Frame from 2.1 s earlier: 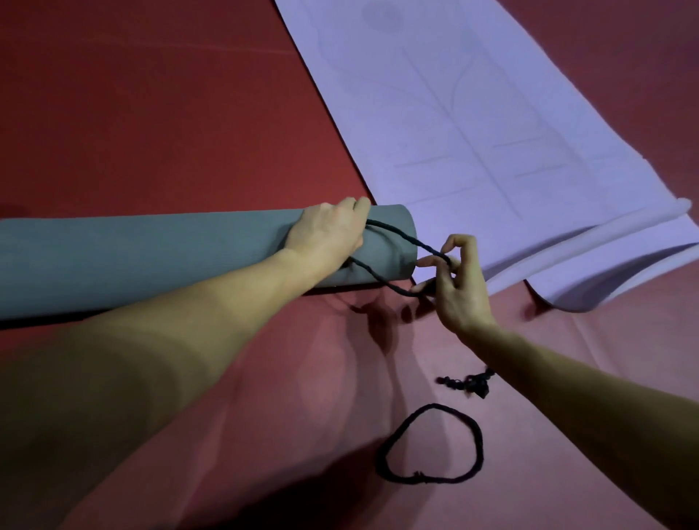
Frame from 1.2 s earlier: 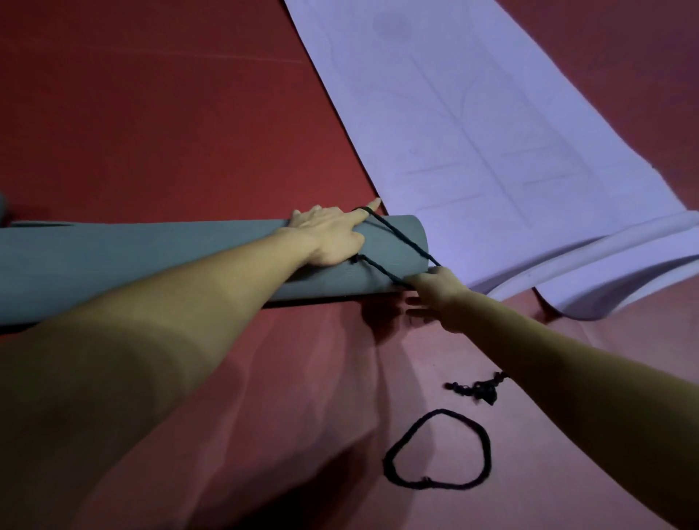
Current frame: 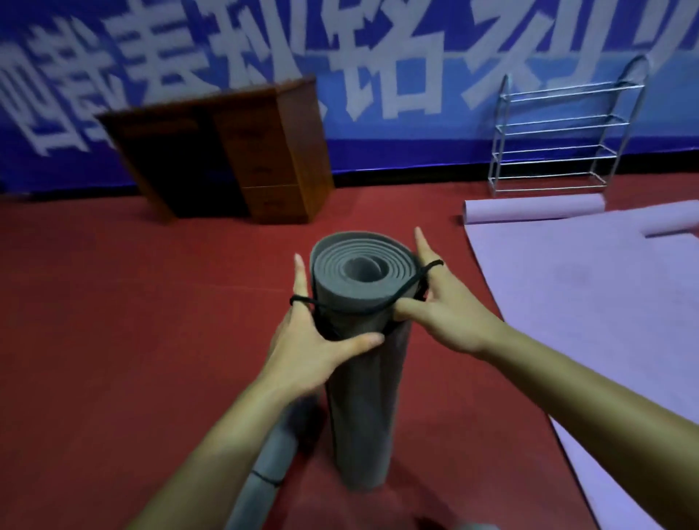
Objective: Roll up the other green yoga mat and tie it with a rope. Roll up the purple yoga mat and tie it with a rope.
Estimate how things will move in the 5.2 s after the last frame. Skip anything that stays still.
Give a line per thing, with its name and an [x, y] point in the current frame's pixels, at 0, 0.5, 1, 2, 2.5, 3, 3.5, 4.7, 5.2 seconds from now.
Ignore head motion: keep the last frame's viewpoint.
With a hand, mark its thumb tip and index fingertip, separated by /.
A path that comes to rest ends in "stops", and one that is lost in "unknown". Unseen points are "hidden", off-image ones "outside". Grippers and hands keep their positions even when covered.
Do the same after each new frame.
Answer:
rolled green yoga mat: [364, 366] [297, 380] [323, 381] [326, 364] [328, 412] [316, 516] [304, 519] [351, 443] [351, 443]
black rope loop: [369, 309] [237, 283] [302, 346] [341, 416] [325, 399] [330, 445] [322, 459] [364, 480] [364, 480]
purple yoga mat: [601, 317] [601, 317] [601, 317] [601, 317] [601, 317] [601, 317] [601, 317] outside outside
left hand: [381, 338]/[292, 249] [244, 336]/[209, 307] [239, 306]/[273, 307] [336, 422]/[303, 381] [314, 394]/[296, 364] [318, 469]/[304, 445] [310, 451]/[299, 455] outside unknown
right hand: [388, 308]/[414, 230] [270, 263]/[272, 275] [325, 273]/[329, 295] [335, 412]/[341, 352] [321, 378]/[340, 384] [333, 477]/[345, 471] [320, 481]/[334, 476] outside outside

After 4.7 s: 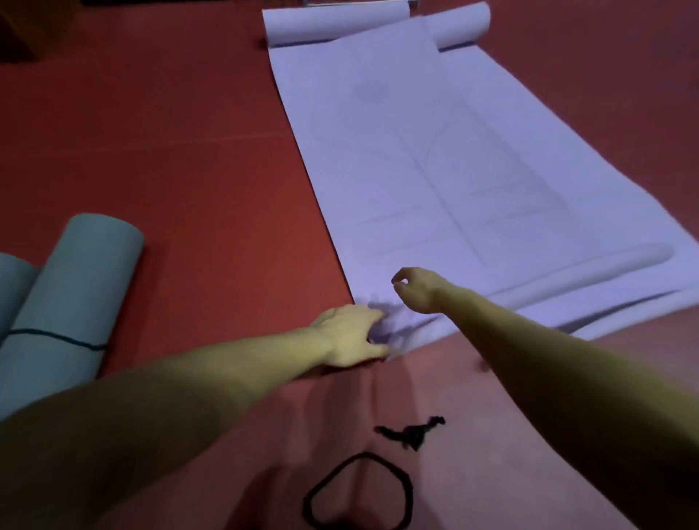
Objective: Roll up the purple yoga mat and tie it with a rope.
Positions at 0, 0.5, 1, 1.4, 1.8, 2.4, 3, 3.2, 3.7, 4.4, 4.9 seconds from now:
purple yoga mat: [415, 175] [393, 189] [341, 241] [341, 248] [344, 249] [343, 257] [344, 261] [344, 262] [345, 260] [346, 244] [343, 276]
right hand: [402, 284]/[397, 287] [454, 354]/[465, 345] [374, 391]/[360, 376] [372, 373]/[365, 360] [378, 373]/[369, 349] [379, 381]/[372, 365] [375, 359]/[373, 349] [374, 350]/[375, 348] [380, 353]/[378, 326] [388, 356]/[385, 333] [386, 376]/[387, 358]

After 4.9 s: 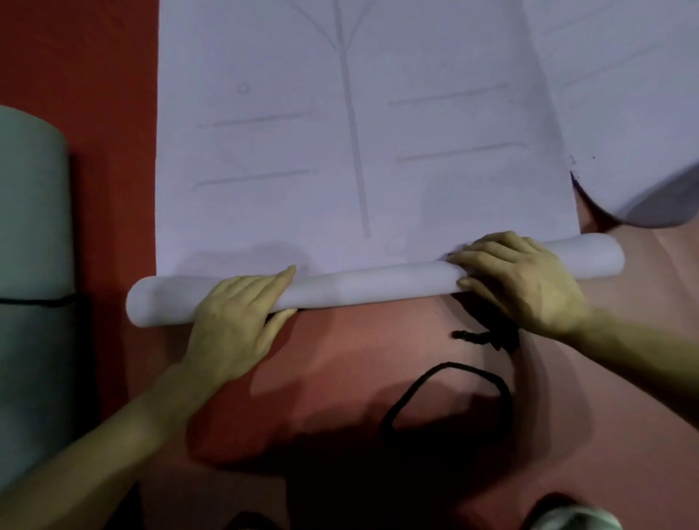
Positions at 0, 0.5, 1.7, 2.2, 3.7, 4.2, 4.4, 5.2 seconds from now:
purple yoga mat: [356, 158] [354, 165] [353, 141] [351, 121] [368, 146] [364, 124] [364, 127] [368, 138]
left hand: [287, 301]/[284, 268] [288, 289]/[291, 266] [286, 260]/[275, 224] [293, 253]/[277, 218] [292, 252]/[298, 237] [317, 269]/[311, 219] [314, 279]/[312, 235] [325, 305]/[313, 243]
right hand: [463, 275]/[457, 252] [458, 293]/[468, 250] [463, 225]/[460, 201] [460, 241]/[475, 202] [464, 265]/[481, 225] [459, 250]/[476, 210] [465, 265]/[481, 224] [470, 269]/[472, 229]

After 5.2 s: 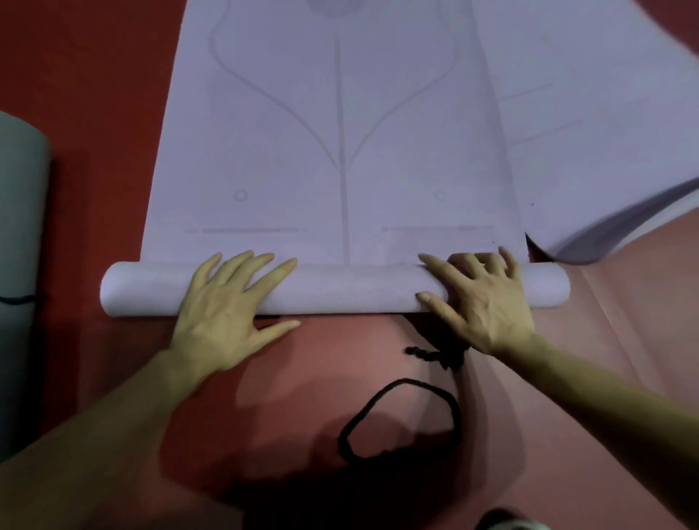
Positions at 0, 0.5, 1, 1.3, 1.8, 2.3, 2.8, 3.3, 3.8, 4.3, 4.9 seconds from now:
purple yoga mat: [341, 169] [341, 170] [340, 153] [351, 185] [351, 187] [352, 178] [352, 157] [350, 154] [352, 185] [350, 171] [351, 154]
left hand: [292, 317]/[285, 258] [297, 294]/[289, 240] [298, 272]/[289, 220] [303, 333]/[296, 285] [321, 325]/[303, 275] [316, 311]/[306, 256] [316, 287]/[306, 227] [314, 287]/[301, 240] [314, 330]/[304, 283] [318, 299]/[306, 244] [322, 288]/[303, 232]
right hand: [425, 290]/[429, 256] [410, 271]/[417, 238] [398, 269]/[409, 225] [415, 336]/[426, 286] [418, 316]/[424, 269] [412, 285]/[421, 247] [402, 284]/[418, 232] [415, 309]/[427, 254] [418, 342]/[433, 289] [415, 307]/[425, 253] [407, 291]/[422, 238]

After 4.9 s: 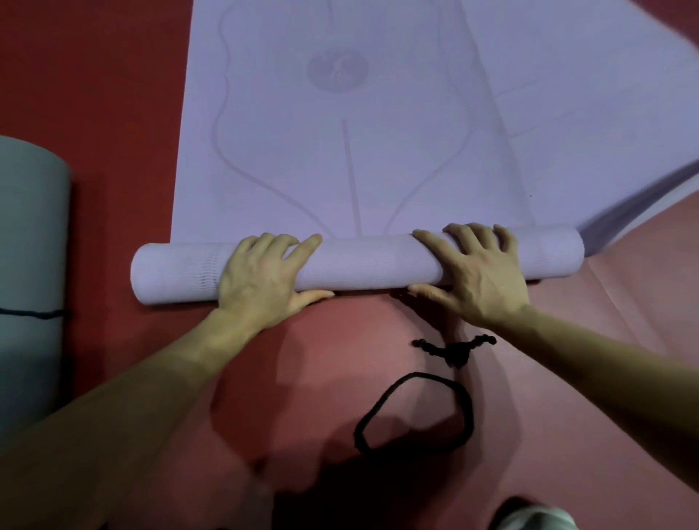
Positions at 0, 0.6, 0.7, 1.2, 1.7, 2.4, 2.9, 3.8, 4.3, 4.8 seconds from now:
purple yoga mat: [349, 158] [345, 196] [344, 192] [342, 177] [340, 162] [341, 189] [338, 174] [338, 192] [338, 186] [336, 177]
left hand: [330, 288]/[308, 235] [335, 350]/[317, 290] [332, 333]/[316, 280] [326, 318]/[302, 260] [323, 293]/[306, 230] [313, 335]/[303, 279] [308, 293]/[303, 246] [322, 340]/[302, 288] [329, 324]/[305, 259] [329, 303]/[314, 234]
right hand: [412, 285]/[423, 234] [416, 332]/[423, 276] [416, 320]/[425, 264] [409, 288]/[418, 243] [409, 269]/[417, 222] [420, 335]/[421, 282] [413, 291]/[415, 241] [414, 333]/[420, 272] [408, 288]/[409, 241] [395, 291]/[401, 229]

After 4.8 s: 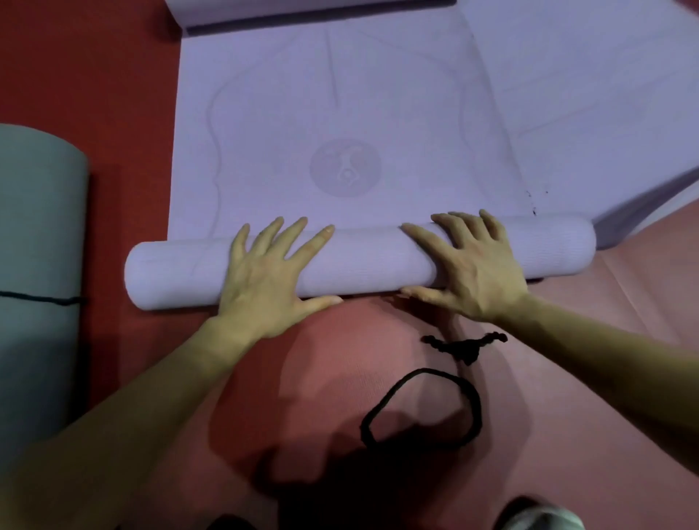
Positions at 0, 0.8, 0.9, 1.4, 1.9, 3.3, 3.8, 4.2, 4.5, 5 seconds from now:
purple yoga mat: [347, 169] [340, 190] [339, 191] [341, 177] [338, 169] [334, 169] [324, 185] [320, 172] [319, 157] [335, 202]
left hand: [338, 296]/[324, 228] [338, 336]/[321, 272] [337, 331]/[320, 268] [328, 293]/[323, 238] [329, 300]/[316, 232] [340, 299]/[325, 224] [341, 316]/[315, 241] [333, 289]/[309, 217] [329, 290]/[310, 205] [321, 342]/[310, 262]
right hand: [405, 287]/[412, 223] [419, 345]/[425, 281] [413, 336]/[422, 269] [410, 317]/[422, 243] [411, 291]/[417, 226] [416, 286]/[434, 216] [411, 299]/[422, 228] [406, 278]/[423, 217] [406, 278]/[410, 198] [414, 330]/[424, 262]

